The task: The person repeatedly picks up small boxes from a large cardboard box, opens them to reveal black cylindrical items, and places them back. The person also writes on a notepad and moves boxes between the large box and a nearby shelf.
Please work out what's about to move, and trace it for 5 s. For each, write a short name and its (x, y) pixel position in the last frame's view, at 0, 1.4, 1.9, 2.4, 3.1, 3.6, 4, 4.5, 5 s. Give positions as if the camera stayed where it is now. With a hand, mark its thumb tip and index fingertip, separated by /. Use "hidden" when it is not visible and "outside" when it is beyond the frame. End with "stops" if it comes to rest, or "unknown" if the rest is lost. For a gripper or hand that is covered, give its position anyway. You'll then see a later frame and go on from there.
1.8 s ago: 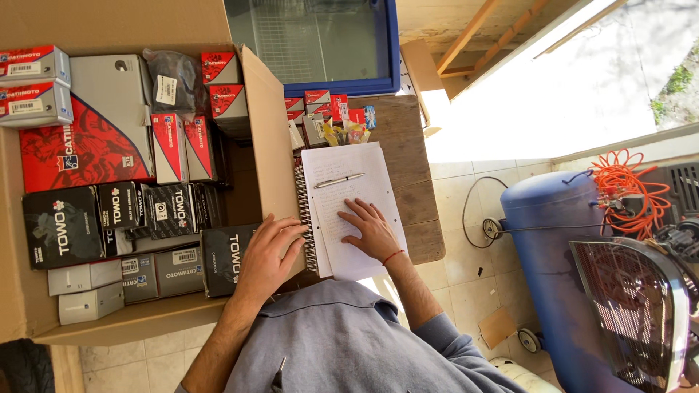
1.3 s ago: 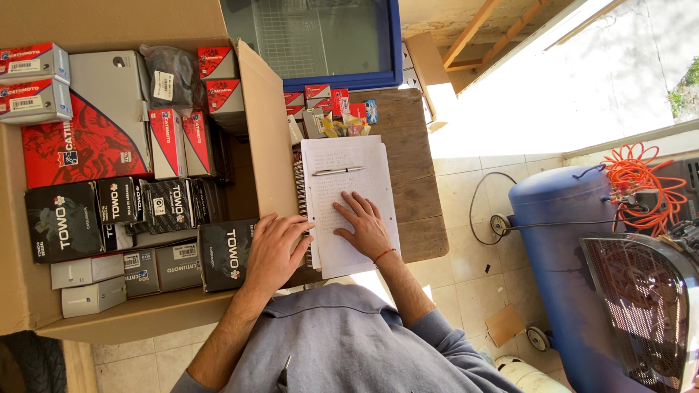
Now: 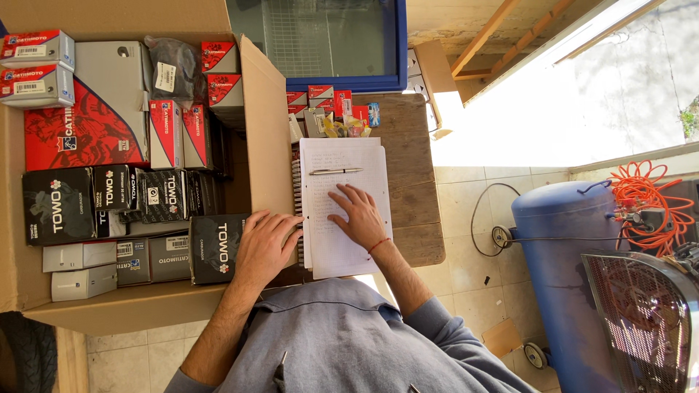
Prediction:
left hand: (301, 231)/(302, 219) (300, 230)/(301, 218) (300, 230)/(302, 218) (300, 230)/(303, 217) (300, 230)/(303, 218) (300, 229)/(303, 219) (300, 228)/(303, 219) (301, 231)/(304, 220) (257, 255)/(264, 242)
right hand: (328, 217)/(328, 192) (346, 173)/(345, 169) (336, 196)/(336, 188) (325, 228)/(324, 204) (324, 225)/(327, 188) (325, 227)/(326, 193) (327, 238)/(325, 208) (330, 250)/(325, 219) (329, 250)/(324, 219)

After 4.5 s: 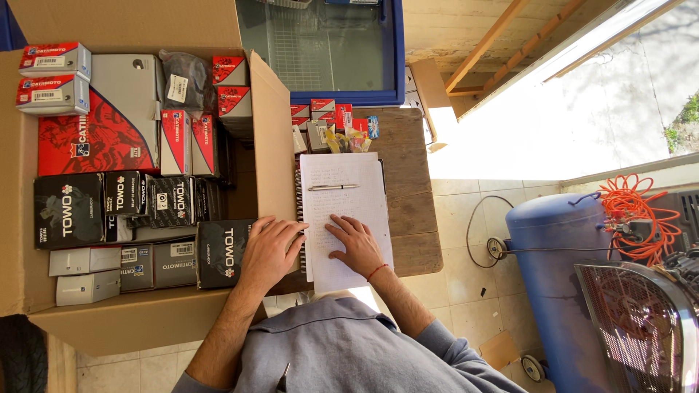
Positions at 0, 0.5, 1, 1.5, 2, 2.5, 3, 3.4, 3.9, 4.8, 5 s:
left hand: (304, 237)/(307, 226) (262, 259)/(269, 247) (208, 307)/(210, 287) (206, 298)/(207, 290) (193, 298)/(195, 291) (81, 318)/(52, 297) (75, 327)/(56, 299) outside outside outside outside
right hand: (331, 258)/(325, 226) (330, 258)/(325, 227) (306, 252)/(304, 233) (243, 294)/(248, 285) (243, 293)/(249, 288) (236, 301)/(239, 292) (91, 354)/(83, 352) outside outside outside outside

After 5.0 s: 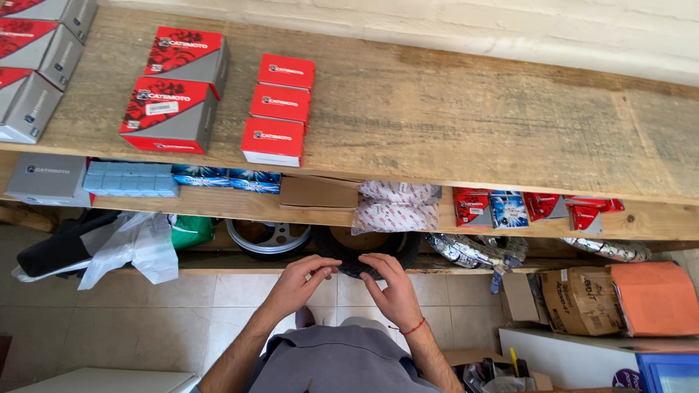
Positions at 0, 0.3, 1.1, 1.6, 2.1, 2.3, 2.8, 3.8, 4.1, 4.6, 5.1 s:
small red and grey Catimoto box: (273, 142) (273, 142) (273, 142) (277, 140) (283, 148) (282, 149) (283, 172) (330, 231) (371, 267) (425, 334) outside
left hand: (328, 269)/(341, 264) (302, 253)/(314, 248) (250, 155)/(242, 128) (264, 156)/(250, 125) (258, 172)/(241, 132) (256, 174)/(237, 130) (250, 190)/(233, 142) (291, 244)/(302, 187) (332, 278)/(351, 222) (404, 353)/(431, 297) outside/(514, 390)
right hand: (363, 274)/(359, 259) (334, 262)/(330, 250) (306, 161)/(308, 136) (292, 162)/(305, 134) (299, 167)/(314, 138) (298, 172)/(317, 140) (293, 196)/(320, 164) (346, 255)/(366, 232) (384, 298)/(407, 275) (442, 367)/(450, 336) outside

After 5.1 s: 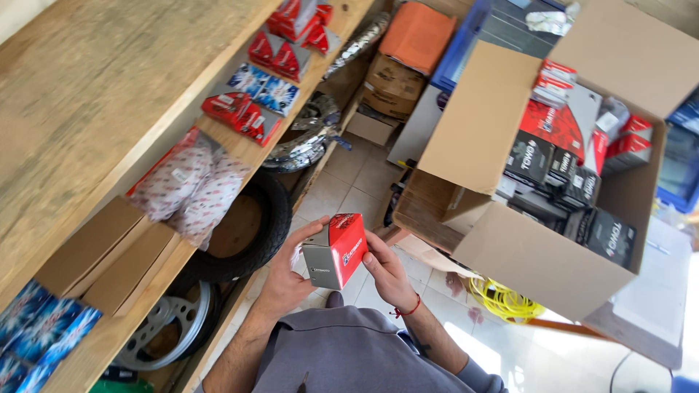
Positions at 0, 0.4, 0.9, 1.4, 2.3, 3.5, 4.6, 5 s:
small red and grey Catimoto box: (334, 250) (386, 219) (434, 179) (463, 186) (554, 221) (593, 189) (603, 179) (619, 179)
left hand: (340, 274)/(321, 224) (382, 238)/(382, 203) (416, 196)/(444, 173) (440, 193)/(465, 147) (533, 235)/(552, 196) (570, 207)/(582, 167) (597, 188)/(606, 150) (605, 193)/(613, 155)
right hand: (367, 254)/(354, 229) (409, 243)/(412, 211) (413, 206)/(456, 181) (453, 209)/(485, 199) (552, 242)/(575, 220) (535, 241)/(544, 238) (604, 210)/(603, 205) (645, 205)/(641, 188)

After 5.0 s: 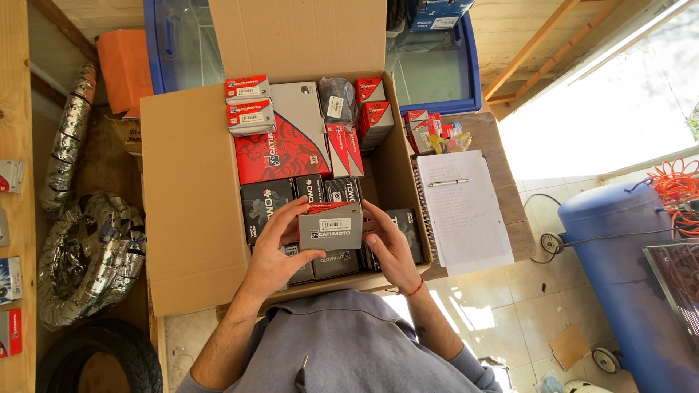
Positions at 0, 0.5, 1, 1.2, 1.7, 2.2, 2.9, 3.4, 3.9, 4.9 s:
small red and grey Catimoto box: (330, 227) (356, 228) (376, 230) (385, 230) (397, 232) (406, 232) (408, 227) (405, 230) stops
left hand: (325, 254)/(307, 207) (352, 254)/(334, 205) (374, 255)/(356, 206) (382, 255)/(364, 207) (397, 258)/(376, 211) (404, 255)/(392, 216) (399, 244)/(395, 210) (392, 236)/(397, 216) (386, 243)/(389, 222) (392, 243)/(390, 222)
right hand: (371, 233)/(366, 206) (376, 244)/(383, 204) (398, 243)/(402, 208) (404, 242)/(407, 207) (417, 244)/(418, 210) (414, 253)/(425, 209) (415, 244)/(424, 209) (413, 246)/(420, 212) stops

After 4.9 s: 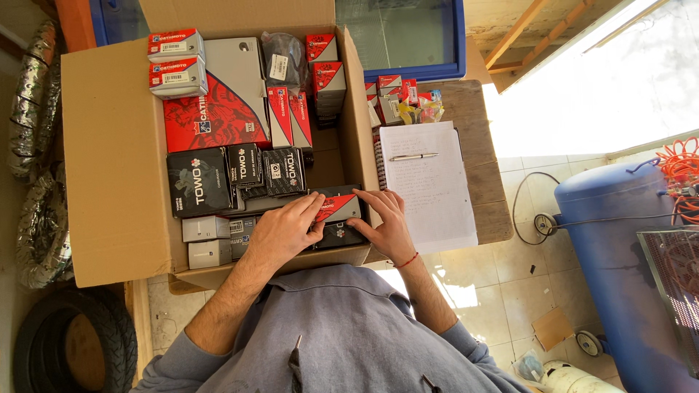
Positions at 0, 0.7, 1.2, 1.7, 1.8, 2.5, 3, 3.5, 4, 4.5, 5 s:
left hand: (323, 223)/(322, 199) (313, 208)/(322, 195) (321, 242)/(324, 231) (336, 230)/(328, 188) (330, 228)/(328, 187) (324, 229)/(326, 191) (318, 233)/(316, 203) (316, 226)/(320, 207) (316, 225)/(321, 206) (318, 226)/(322, 206) (320, 224)/(324, 199)
right hand: (346, 222)/(355, 191) (345, 225)/(355, 192) (344, 228)/(355, 190) (344, 226)/(355, 197) (343, 227)/(356, 196) (341, 228)/(358, 193) (345, 229)/(350, 200) (334, 233)/(330, 216) (349, 223)/(349, 211) (353, 226)/(358, 212) (359, 219)/(359, 208)

